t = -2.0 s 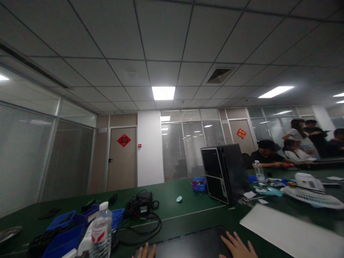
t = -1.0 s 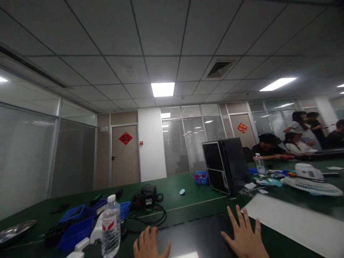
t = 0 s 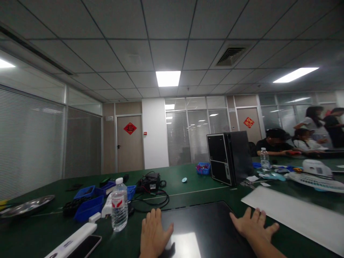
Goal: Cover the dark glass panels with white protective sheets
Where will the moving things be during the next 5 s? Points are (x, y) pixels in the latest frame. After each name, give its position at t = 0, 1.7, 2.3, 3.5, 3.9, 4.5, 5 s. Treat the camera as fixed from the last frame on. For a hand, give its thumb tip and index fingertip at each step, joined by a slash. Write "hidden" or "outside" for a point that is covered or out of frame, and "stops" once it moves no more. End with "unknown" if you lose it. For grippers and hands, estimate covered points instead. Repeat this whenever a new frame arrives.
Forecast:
translucent white sheet: (298, 215) (235, 233) (193, 241) (195, 237) (195, 237) hidden hidden
translucent white sheet: hidden (309, 226) (309, 226) (326, 242) (249, 230) (199, 243) (193, 236)
left hand: (167, 224)/(158, 210) (158, 229)/(152, 234) (157, 233)/(152, 232) (158, 232)/(155, 225) stops
right hand: (234, 213)/(250, 210) (183, 257)/(186, 256) (200, 229)/(196, 220) (258, 214)/(253, 210) (212, 225)/(204, 218) (207, 226)/(203, 214) (232, 224)/(235, 219)

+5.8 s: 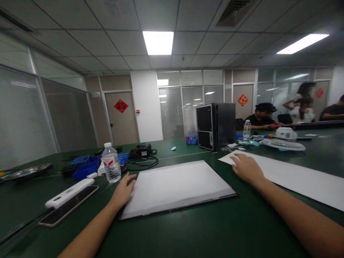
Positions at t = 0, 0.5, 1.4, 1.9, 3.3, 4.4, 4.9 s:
translucent white sheet: (282, 172) (278, 177) (181, 191) (170, 193) (134, 200) stops
opaque white sheet: hidden (319, 196) (319, 196) (319, 196) (281, 187) (190, 187) (179, 188)
left hand: (138, 183)/(137, 176) (140, 192)/(140, 184) (138, 196)/(139, 186) (137, 199)/(138, 187) unknown
right hand: (231, 167)/(231, 161) (241, 166)/(239, 166) (219, 176)/(220, 179) (206, 186)/(204, 186) (228, 171)/(231, 170) (209, 181)/(208, 178) (211, 181)/(211, 183)

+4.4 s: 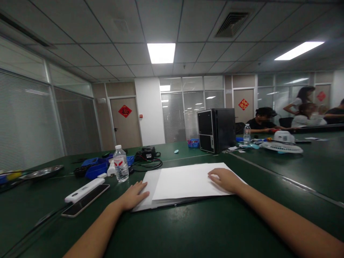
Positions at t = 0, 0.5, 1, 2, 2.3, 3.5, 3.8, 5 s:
dark glass panel: hidden hidden (181, 204) hidden hidden hidden hidden (181, 187)
opaque white sheet: (193, 181) (184, 182) (181, 182) (179, 184) stops
right hand: (210, 177)/(209, 176) (212, 178)/(211, 180) (209, 183)/(206, 179) (213, 179)/(212, 177) (213, 180)/(212, 176) (213, 180)/(212, 177) (213, 180)/(212, 177) (215, 171)/(213, 171)

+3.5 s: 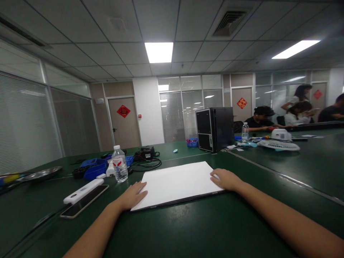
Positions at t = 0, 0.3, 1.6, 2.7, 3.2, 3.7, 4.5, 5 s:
dark glass panel: hidden hidden (179, 186) (177, 183) (178, 179) (177, 173) (198, 168) (230, 160)
opaque white sheet: (177, 183) (177, 183) (178, 183) (176, 177) (177, 172) (176, 168) (195, 164) (220, 160)
right hand: (212, 178)/(211, 175) (212, 178)/(211, 175) (214, 170)/(212, 170) (213, 172)/(212, 167) (217, 167)/(214, 167) (213, 170)/(210, 165) (220, 166)/(213, 166) (237, 159)/(233, 159)

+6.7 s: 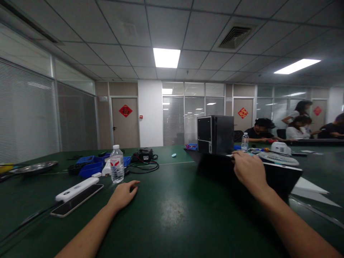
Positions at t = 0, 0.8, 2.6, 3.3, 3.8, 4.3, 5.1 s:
dark glass panel: (236, 172) (180, 189) (181, 212) stops
opaque white sheet: hidden (266, 172) (255, 172) (215, 182) (201, 185) (185, 189) (179, 192)
left hand: (140, 188)/(139, 184) (144, 192)/(144, 184) (168, 229)/(179, 222) (144, 191)/(142, 187) (144, 192)/(142, 187) (144, 192)/(142, 188) (143, 191)/(140, 192)
right hand: (237, 160)/(233, 157) (210, 182)/(208, 178) (229, 171)/(228, 172) (218, 175)/(220, 180) (217, 173)/(215, 174) (217, 179)/(215, 179) (215, 181)/(212, 180)

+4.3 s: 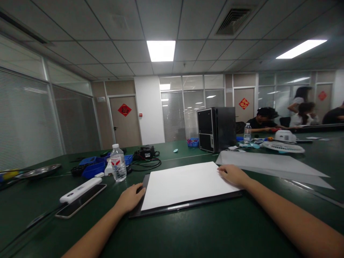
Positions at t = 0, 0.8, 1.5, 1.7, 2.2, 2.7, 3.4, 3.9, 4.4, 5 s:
translucent white sheet: (269, 163) (269, 163) (269, 164) (269, 163) (266, 165) (264, 167) (230, 175) (207, 178) (191, 180) (179, 185)
opaque white sheet: (187, 183) (182, 187) stops
right hand: (220, 172)/(218, 172) (218, 174)/(215, 173) (231, 170)/(237, 163) (231, 170)/(235, 167) (231, 172)/(235, 170) (231, 166)/(235, 166) (225, 170)/(227, 175) (217, 172)/(217, 175) (210, 178)/(210, 181) (204, 187)/(202, 186)

